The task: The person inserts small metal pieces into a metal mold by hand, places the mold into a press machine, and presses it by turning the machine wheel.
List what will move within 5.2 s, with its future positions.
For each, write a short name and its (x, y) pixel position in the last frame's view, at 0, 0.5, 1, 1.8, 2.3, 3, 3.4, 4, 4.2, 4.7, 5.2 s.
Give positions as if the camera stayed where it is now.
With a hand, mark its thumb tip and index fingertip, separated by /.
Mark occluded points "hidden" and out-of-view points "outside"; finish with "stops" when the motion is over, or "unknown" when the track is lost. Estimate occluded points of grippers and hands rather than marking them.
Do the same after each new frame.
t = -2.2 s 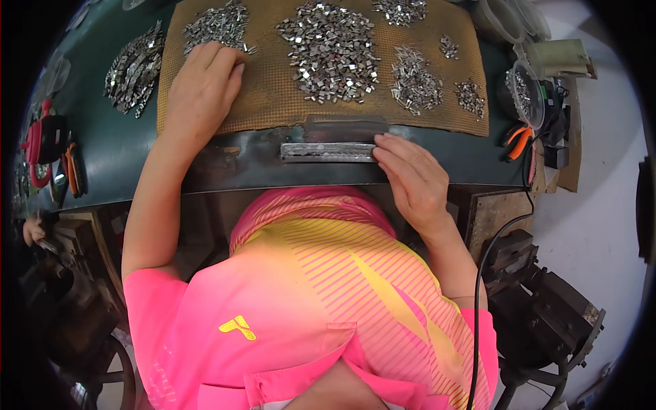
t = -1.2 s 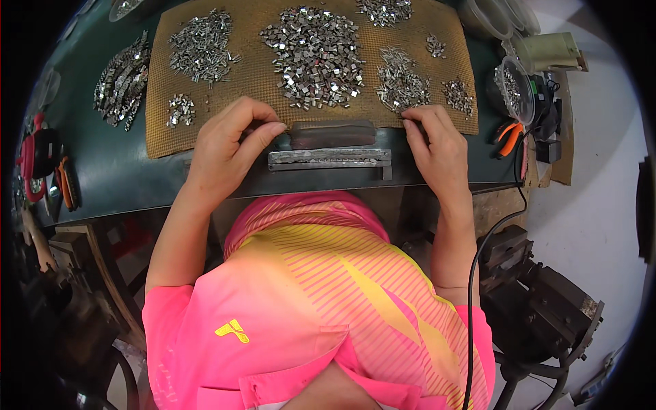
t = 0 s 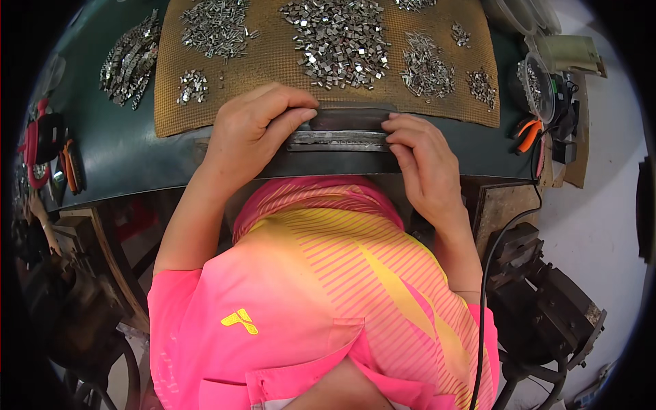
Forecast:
left hand: (307, 113)/(307, 102) (312, 122)/(313, 113) (334, 146)/(339, 138) (333, 153)/(340, 139) (336, 151)/(342, 137) (336, 151)/(339, 138) (334, 157)/(339, 142) (235, 65)/(233, 55) (240, 59)/(236, 51) (220, 51)/(218, 43) (238, 84)/(240, 72)
right hand: (393, 146)/(395, 137) (385, 145)/(387, 137) (392, 144)/(391, 138) (392, 146)/(391, 137) (393, 152)/(389, 138) (430, 110)/(433, 103) (431, 109)/(432, 103) (438, 114)/(438, 108) (441, 122)/(441, 115) (392, 146)/(392, 136) (387, 145)/(384, 137)

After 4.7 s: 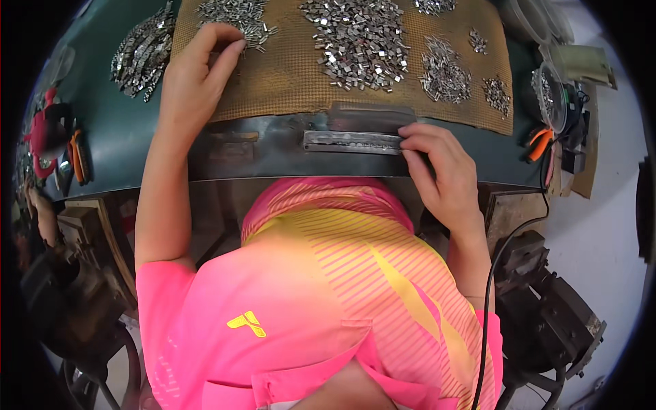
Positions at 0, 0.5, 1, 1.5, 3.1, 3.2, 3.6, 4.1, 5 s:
left hand: (238, 47)/(236, 39) (257, 82)/(259, 70) (275, 97)/(274, 84) (293, 104)/(294, 92) (362, 164)/(367, 153) (363, 165)/(367, 154) (366, 165)/(372, 149) (355, 164)/(358, 146) (275, 91)/(263, 56)
right hand: (410, 152)/(410, 142) (405, 151)/(403, 143) (406, 158)/(404, 143) (418, 156)/(421, 146) (406, 122)/(401, 113) (402, 115)/(396, 105) (305, 16)/(289, 2) (289, 12)/outside (309, 74)/(288, 57)

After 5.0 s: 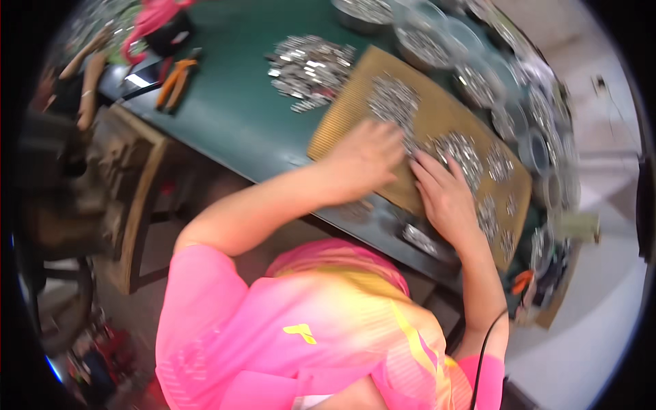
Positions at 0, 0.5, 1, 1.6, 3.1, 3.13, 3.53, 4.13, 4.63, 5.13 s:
left hand: (390, 178)/(399, 150) (402, 188)/(419, 166) (423, 148)/(426, 142) (424, 136)/(426, 129) (413, 208)/(418, 200) (413, 209)/(419, 202) (416, 222)/(415, 213) (424, 218)/(428, 210) (429, 222)/(435, 212) (425, 226)/(432, 220)
right hand: (421, 184)/(415, 165) (435, 158)/(436, 149) (442, 159)/(446, 156) (434, 159)/(441, 154) (461, 241)/(465, 236) (460, 241)/(465, 236) (460, 239)/(465, 235) (461, 249)/(466, 246) (445, 258)/(451, 253) (444, 259)/(449, 254)

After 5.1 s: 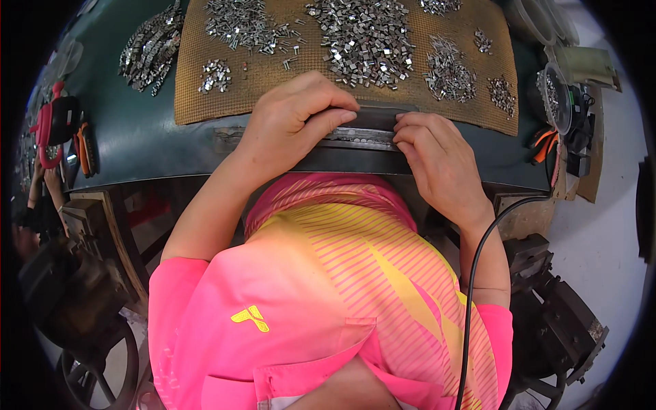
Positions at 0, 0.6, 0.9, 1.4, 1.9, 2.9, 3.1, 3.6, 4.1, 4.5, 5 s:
long metal mold: (364, 138) (364, 138) (364, 138) (364, 138) (364, 138) (364, 138) (364, 138) (364, 138) (364, 138) (364, 138) (392, 141)
left hand: (344, 116)/(347, 104) (367, 143)/(373, 135) (368, 142)/(374, 132) (370, 159)/(375, 148) (312, 107)/(310, 91) (300, 90)/(295, 80) (302, 98)/(300, 85) (314, 102)/(317, 85) (375, 138)/(376, 129) (376, 145)/(381, 135) (360, 155)/(376, 135)
right hand: (401, 147)/(403, 138) (401, 154)/(396, 139) (401, 149)/(398, 135) (343, 57)/(331, 45) (320, 45)/(309, 36) (400, 145)/(402, 135) (397, 148)/(399, 136) (395, 148)/(395, 138) (411, 153)/(410, 132) (419, 156)/(421, 136) (416, 172)/(423, 135)

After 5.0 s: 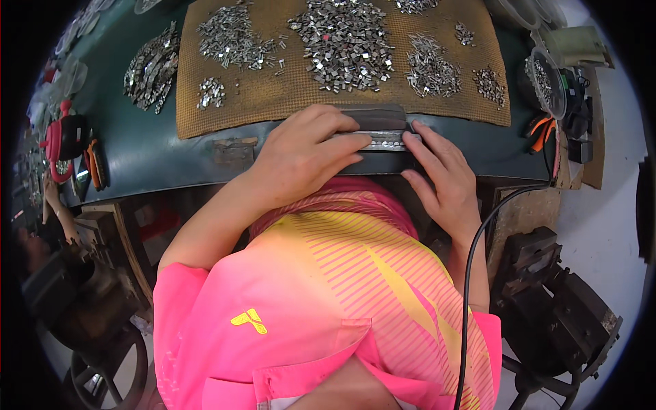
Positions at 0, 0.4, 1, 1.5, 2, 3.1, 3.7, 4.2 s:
long metal mold: (373, 140) (366, 143) (496, 244) (523, 276) (531, 267) (534, 270) (541, 269) (541, 269)
press machine handwheel: (539, 381) (539, 381) (539, 381) (539, 381) (539, 381) (511, 389) stops
left hand: (349, 158)/(361, 137) (313, 159)/(321, 130) (489, 219)/(510, 213) (529, 256)/(546, 257) (497, 278)/(509, 261) (501, 268)/(518, 265) (518, 267)/(532, 266) (518, 270)/(536, 267)
right hand: (407, 171)/(409, 133) (410, 170)/(419, 127) (469, 277)/(499, 270) (482, 292)/(503, 299) (492, 258)/(528, 268) outside outside outside

